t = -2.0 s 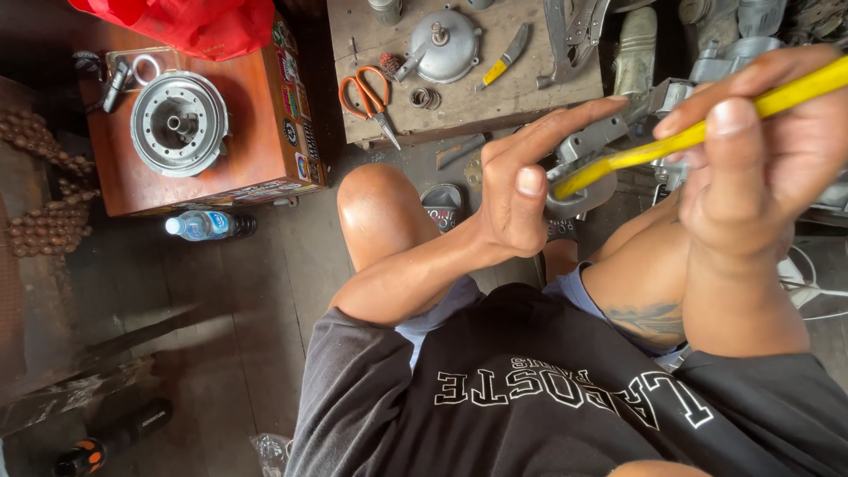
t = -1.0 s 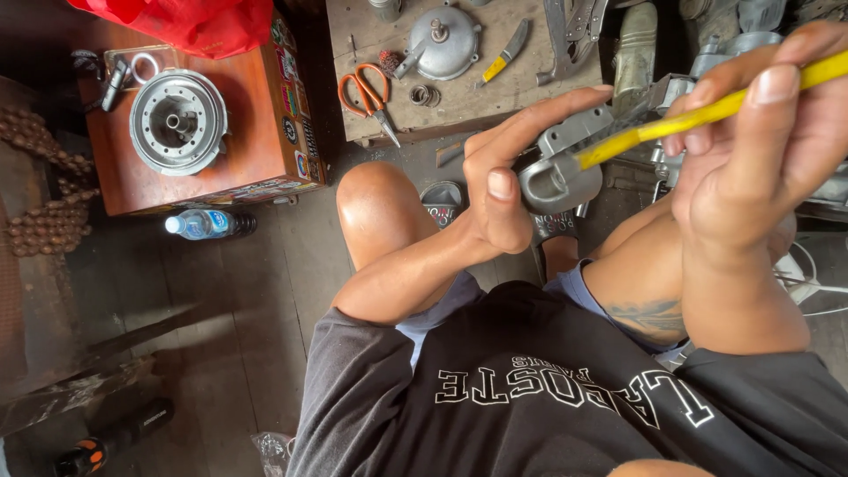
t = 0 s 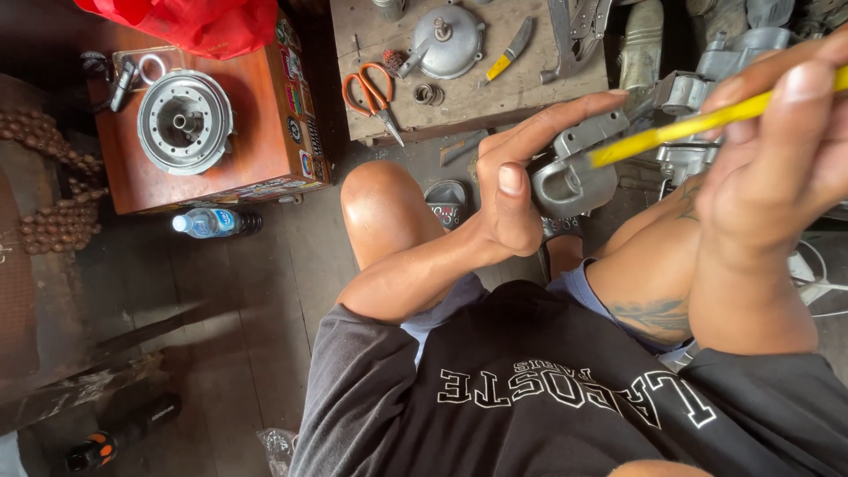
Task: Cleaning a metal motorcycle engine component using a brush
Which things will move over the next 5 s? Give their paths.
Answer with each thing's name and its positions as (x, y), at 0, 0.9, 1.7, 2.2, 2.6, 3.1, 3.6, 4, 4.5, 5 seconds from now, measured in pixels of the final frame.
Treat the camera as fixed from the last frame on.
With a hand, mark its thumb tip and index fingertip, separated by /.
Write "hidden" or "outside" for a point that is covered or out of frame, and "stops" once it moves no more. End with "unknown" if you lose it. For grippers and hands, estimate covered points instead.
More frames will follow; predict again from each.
silver metal engine cover: (578, 168) (567, 113) (503, 117) (513, 117) (530, 120) (531, 116) (535, 115) (521, 112) (529, 118) (537, 96)
yellow-handled brush: (722, 118) (715, 94) (645, 205) (676, 188) (682, 186) (696, 180) (692, 208) (596, 196) (625, 203) (677, 181)
left hand: (507, 175)/(611, 111) (543, 62)/(584, 67) (457, 66)/(546, 45) (481, 71)/(527, 46) (497, 83)/(543, 47) (502, 68)/(553, 57) (507, 50)/(552, 69) (483, 55)/(531, 64) (497, 55)/(547, 69) (495, 45)/(533, 51)
right hand: (788, 81)/(786, 64) (791, 107)/(758, 104) (618, 197)/(632, 197) (672, 160)/(699, 171) (673, 167)/(705, 164) (689, 165)/(719, 160) (636, 197)/(644, 188) (568, 204)/(567, 181) (583, 200)/(582, 179) (664, 190)/(664, 168)

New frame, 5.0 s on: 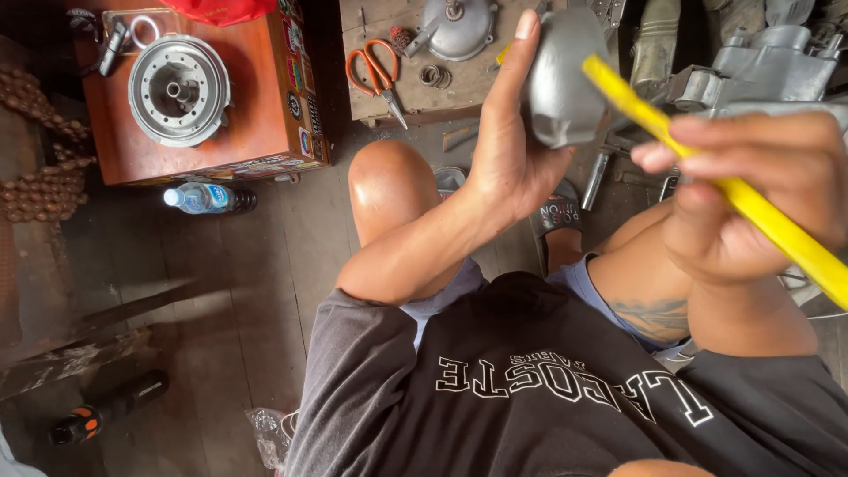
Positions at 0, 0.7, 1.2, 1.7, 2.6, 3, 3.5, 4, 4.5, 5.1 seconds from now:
silver metal engine cover: (567, 80) (573, 75) (579, 72) (573, 68) (580, 81) (591, 121) (593, 126) (605, 121) (614, 140) (626, 153)
yellow-handled brush: (716, 175) (709, 167) (711, 151) (723, 148) (723, 116) (731, 105) (715, 149) (721, 156) (755, 119) (771, 92)
left hand: (530, 20)/(566, 30) (531, 27)/(585, 38) (532, 32)/(586, 36) (550, 33)/(568, 45) (551, 35)/(583, 42) (578, 54)/(601, 51) (579, 48)/(608, 84) (574, 37)/(627, 109) (596, 55)/(643, 128) (607, 70)/(613, 161)
right hand: (704, 184)/(700, 161) (713, 160)/(712, 151) (741, 142)/(746, 137) (759, 140)/(768, 131) (805, 113)/(755, 102) (815, 94)/(779, 79) (794, 122)/(761, 111) (773, 140)/(818, 70) outside/(801, 104) outside/(826, 66)

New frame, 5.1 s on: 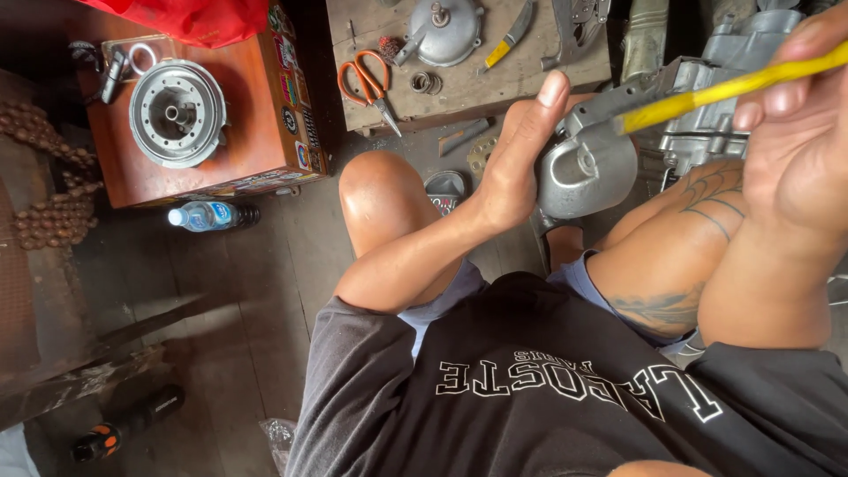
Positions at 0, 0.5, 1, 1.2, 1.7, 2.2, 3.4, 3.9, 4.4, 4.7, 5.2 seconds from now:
silver metal engine cover: (588, 159) (590, 164) (601, 172) (602, 175) (616, 143) (610, 156) (608, 168) (601, 169) (597, 172) (612, 177) (612, 181)
yellow-handled brush: (739, 86) (721, 102) (726, 113) (730, 109) (754, 97) (753, 95) (750, 105) (728, 112) (731, 110) (729, 134) (735, 128)
left hand: (561, 80)/(579, 167) (568, 84)/(563, 165) (590, 102)/(554, 168) (590, 108)/(566, 178) (620, 151)/(614, 169) (637, 167)/(627, 181) (572, 123)/(604, 175) (555, 109)/(646, 142) (556, 115)/(626, 165) (573, 122)/(623, 177) (576, 116)/(624, 184)
right hand: (847, 59)/(792, 58) (831, 61)/(793, 59) (840, 50)/(770, 81) outside/(783, 74) outside/(816, 60) outside/(798, 71) outside/(796, 75) outside/(785, 78) outside/(790, 77) (840, 76)/(797, 81) (847, 71)/(834, 48)

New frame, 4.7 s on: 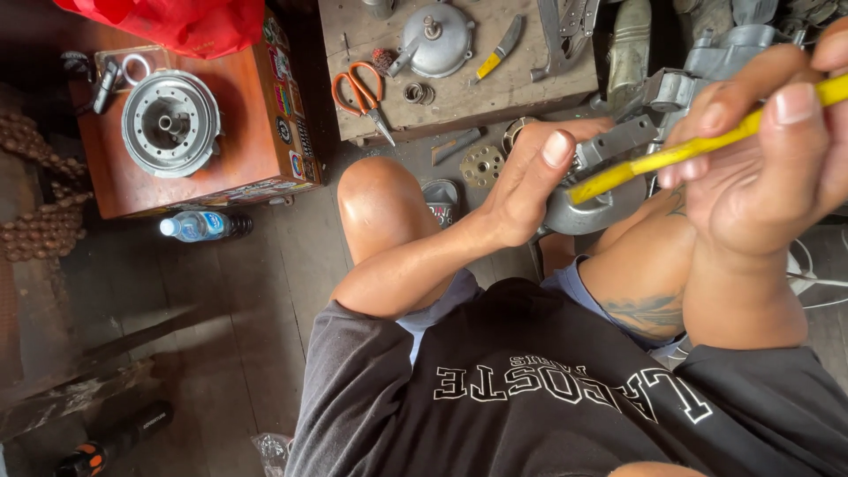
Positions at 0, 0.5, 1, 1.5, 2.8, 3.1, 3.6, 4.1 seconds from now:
silver metal engine cover: (600, 183) (600, 186) (597, 185) (596, 185) (571, 131) (579, 121) (592, 121) (588, 119)
yellow-handled brush: (709, 142) (715, 136) (733, 128) (742, 129) (685, 141) (691, 128) (695, 128) (686, 123)
left hand: (562, 130)/(611, 183) (564, 125)/(612, 189) (559, 122)/(627, 145) (558, 119)/(637, 165) (516, 57)/(586, 89) (537, 69)/(593, 83) (561, 77)/(589, 89) (558, 78)/(587, 85)
right hand: (808, 86)/(770, 91) (815, 82)/(801, 61) (834, 74)/(803, 59) (845, 77)/(797, 90) (749, 92)/(770, 83) (761, 82)/(736, 85) (752, 84)/(766, 78) (743, 81)/(735, 80)

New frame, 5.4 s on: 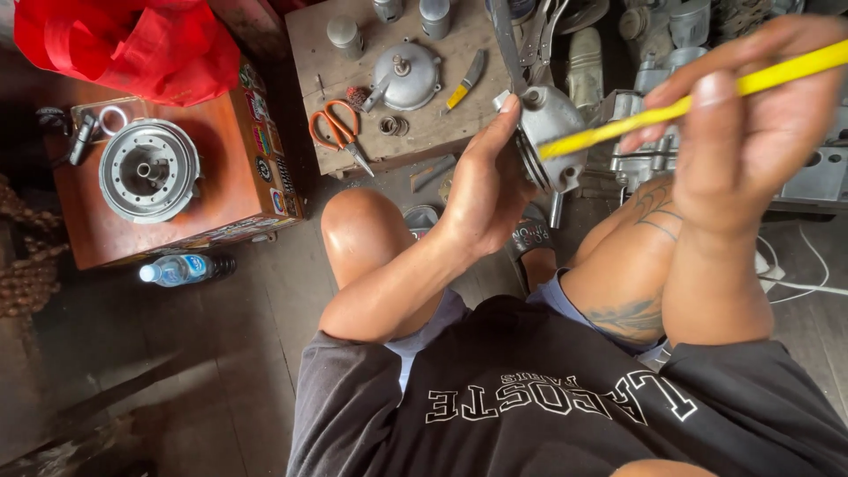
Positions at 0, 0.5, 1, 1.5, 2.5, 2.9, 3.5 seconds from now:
yellow-handled brush: (689, 105) (705, 104) (680, 125) (681, 127) (676, 118) (681, 118) (664, 123)
left hand: (515, 100)/(538, 106) (518, 101)/(539, 113) (523, 102)/(534, 120) (522, 101)/(544, 115) (520, 103)/(559, 116) (520, 101)/(563, 114) (508, 96)/(553, 120)
right hand: (691, 76)/(720, 67) (750, 74)/(772, 48) (670, 102)/(706, 90) (667, 103)/(699, 93) (679, 93)/(711, 80) (686, 91)/(713, 77) (671, 93)/(695, 82)

